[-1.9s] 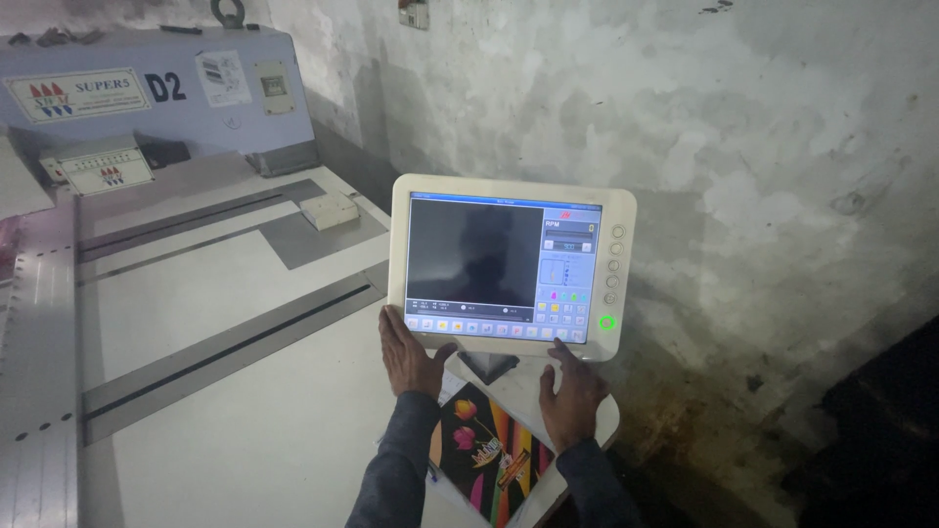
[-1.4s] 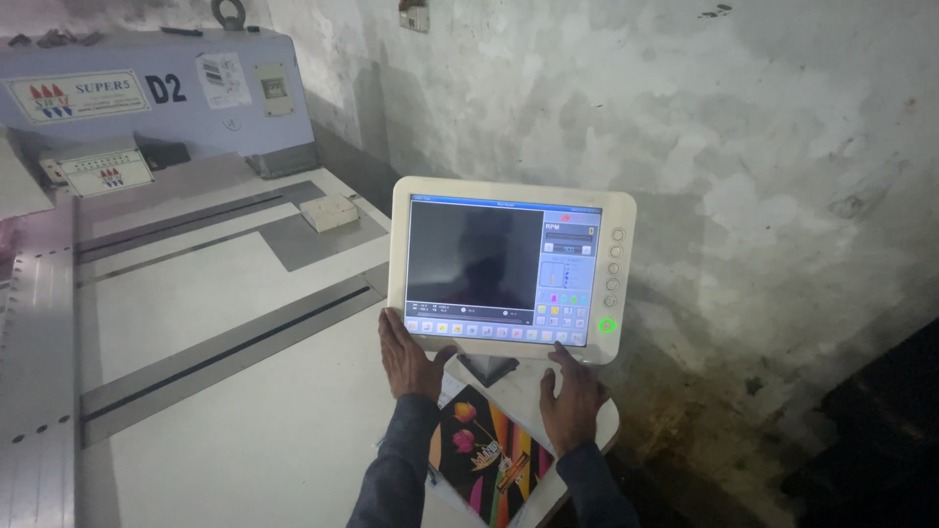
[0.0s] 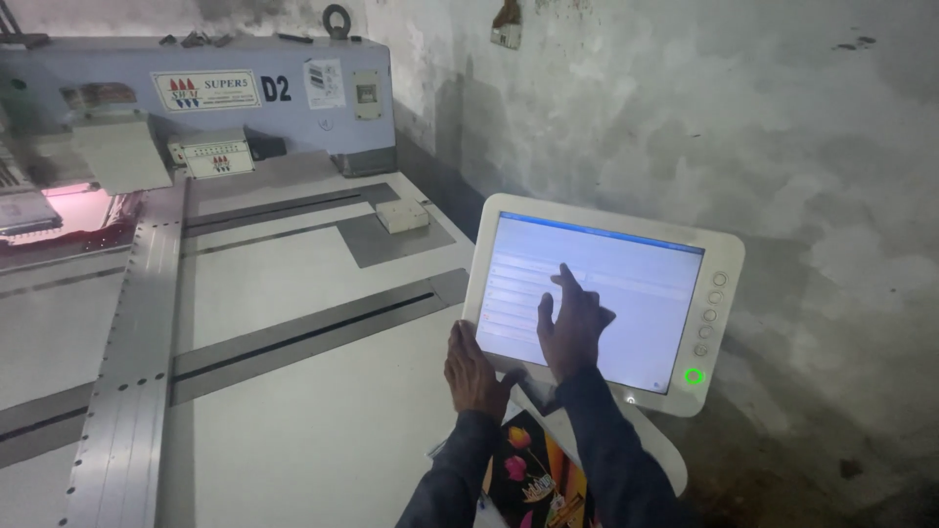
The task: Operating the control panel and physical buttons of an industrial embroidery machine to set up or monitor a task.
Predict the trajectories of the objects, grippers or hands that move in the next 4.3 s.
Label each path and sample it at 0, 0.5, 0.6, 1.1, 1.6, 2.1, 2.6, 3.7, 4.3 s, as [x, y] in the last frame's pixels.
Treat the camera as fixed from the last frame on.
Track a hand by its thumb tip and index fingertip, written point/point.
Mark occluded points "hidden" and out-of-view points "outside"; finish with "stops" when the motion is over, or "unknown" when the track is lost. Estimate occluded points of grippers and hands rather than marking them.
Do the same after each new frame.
white touchscreen control panel: [602, 302] [601, 303] [601, 303] [598, 300] [598, 301] [596, 299] [604, 302] [610, 307] [620, 314]
left hand: [522, 375]/[463, 321] [524, 375]/[461, 322] [525, 375]/[462, 321] [523, 374]/[461, 321] [522, 374]/[460, 321] [516, 368]/[458, 323] [513, 369]/[456, 323] [523, 377]/[461, 337] [419, 422]/[396, 382]
right hand: [548, 300]/[558, 267] [560, 301]/[568, 270] [554, 293]/[562, 264] [588, 338]/[590, 320] [592, 347]/[596, 327] [654, 380]/[721, 379] [625, 388]/[713, 383] [618, 397]/[713, 380] [455, 419]/[494, 380]

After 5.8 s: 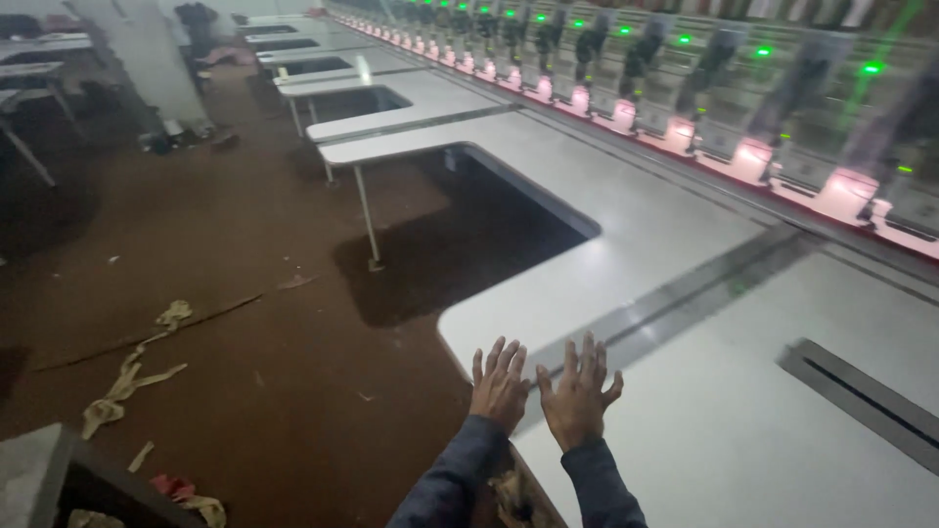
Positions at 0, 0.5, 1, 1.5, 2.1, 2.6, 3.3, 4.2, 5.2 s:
white embroidery thread: hidden hidden hidden hidden hidden hidden [724, 203] [743, 209] [705, 205]
left hand: [524, 382]/[523, 349] [433, 265]/[433, 243] [463, 203]/[466, 184] [533, 183]/[541, 169] [618, 169]/[626, 158] [665, 170]/[670, 169] [714, 185]/[716, 191] [708, 190]/[710, 197] [687, 185]/[689, 191]
right hand: [540, 367]/[569, 341] [434, 251]/[454, 234] [469, 187]/[489, 176] [538, 169]/[555, 163] [619, 155]/[636, 156] [681, 173]/[700, 171] [693, 195]/[695, 188] [727, 181]/[730, 179] [727, 185]/[737, 191]

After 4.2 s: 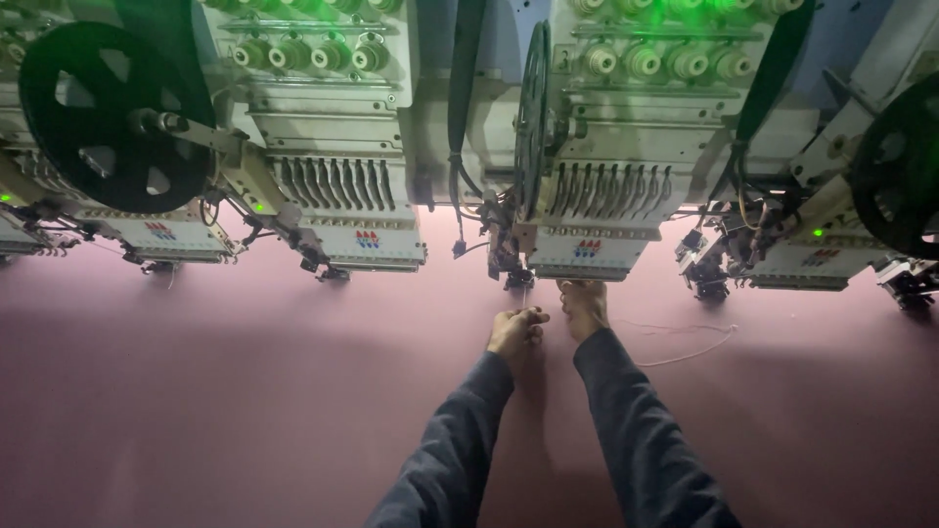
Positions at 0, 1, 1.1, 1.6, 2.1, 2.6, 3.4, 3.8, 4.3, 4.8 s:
white embroidery thread: [646, 345] [598, 401] [589, 404] [587, 384] [584, 383] [592, 466] [590, 496] outside outside outside
left hand: [534, 310]/[539, 312] [526, 370]/[538, 377] [518, 371]/[537, 370] [531, 327]/[546, 333] [505, 379]/[527, 367] [558, 504]/[557, 524] [550, 483]/[553, 519] outside outside outside
right hand: [562, 283]/[561, 275] [589, 312]/[601, 305] [576, 286]/[584, 289] [567, 303]/[594, 301] [631, 354]/[618, 331] [589, 284]/[582, 274] [562, 289]/[562, 287] [561, 282]/[554, 273] [566, 458]/[555, 447] outside

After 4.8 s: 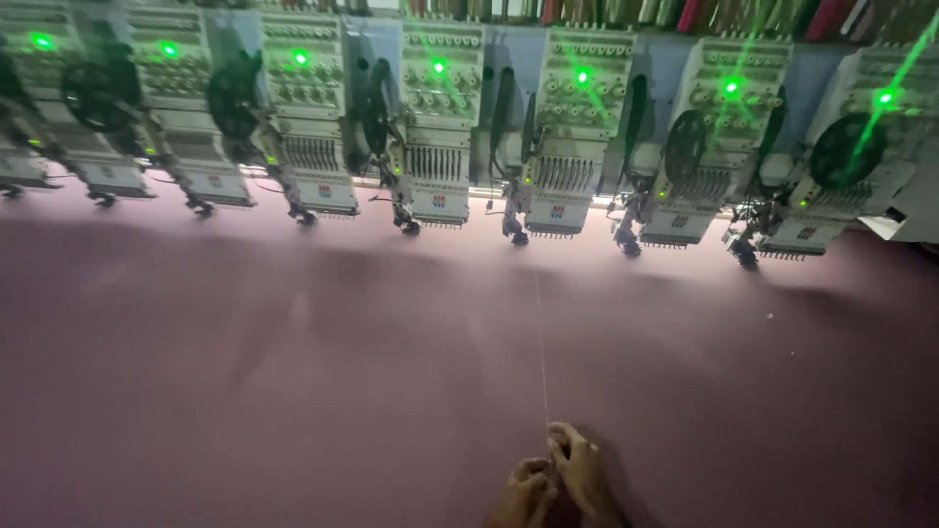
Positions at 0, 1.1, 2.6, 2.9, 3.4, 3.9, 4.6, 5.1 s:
white embroidery thread: [544, 389] outside hidden hidden hidden hidden hidden hidden
left hand: [556, 489]/[551, 494] [561, 497]/[572, 510] unknown
right hand: [550, 441]/[548, 427] outside [565, 525]/[574, 497] [461, 509]/[483, 459] outside outside outside unknown

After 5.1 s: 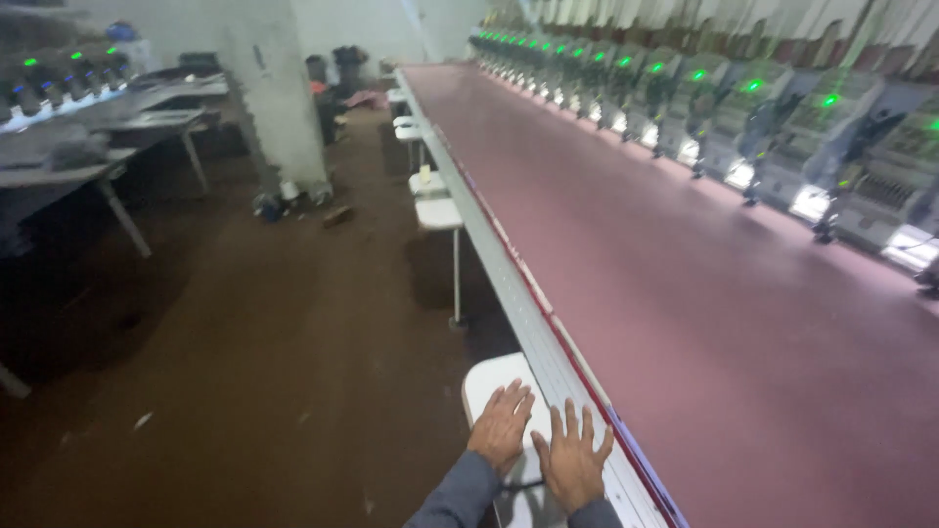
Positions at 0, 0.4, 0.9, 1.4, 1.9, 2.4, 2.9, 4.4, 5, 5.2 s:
left hand: [524, 416]/[535, 393] [539, 348]/[552, 335] [629, 380]/[650, 374] [715, 441]/[744, 444] [899, 497]/[938, 500] outside outside outside outside outside
right hand: [535, 430]/[555, 403] [542, 359]/[565, 345] [633, 393]/[671, 400] [711, 452]/[759, 475] [889, 501]/outside outside outside outside outside outside

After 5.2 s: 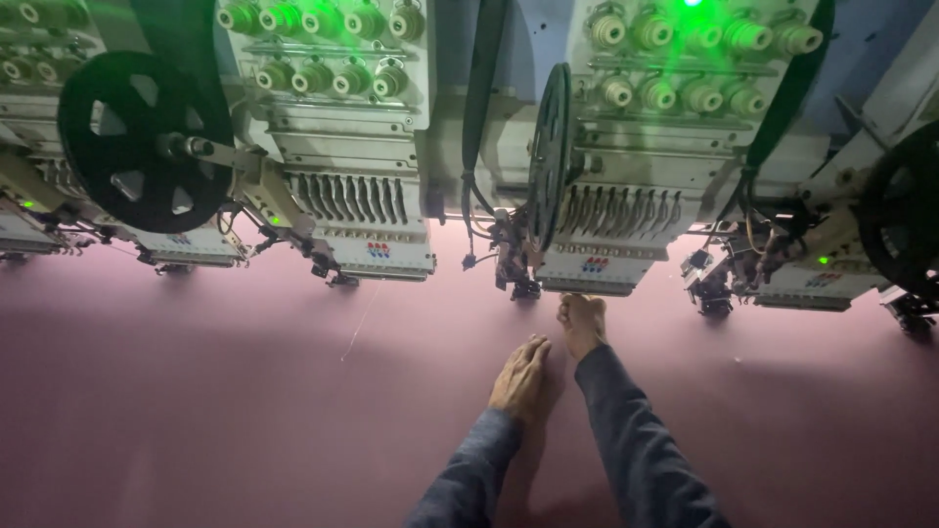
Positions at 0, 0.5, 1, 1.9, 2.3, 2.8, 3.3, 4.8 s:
white embroidery thread: hidden [555, 332] [565, 382] [570, 389] [551, 414] [564, 403] [589, 405] [565, 382]
left hand: [546, 384]/[549, 344] [531, 373]/[539, 341] [547, 380]/[564, 368] [552, 424]/[564, 442] [544, 387]/[557, 382] [545, 477]/[584, 472] [576, 468]/[587, 486] [553, 442]/[571, 432]
right hand: [562, 297]/[568, 292] [557, 316]/[557, 305] [596, 409]/[567, 407] [569, 290]/[569, 285] [551, 421]/[543, 438] [573, 368]/[552, 365] [590, 335]/[586, 345] [571, 355]/[566, 348]

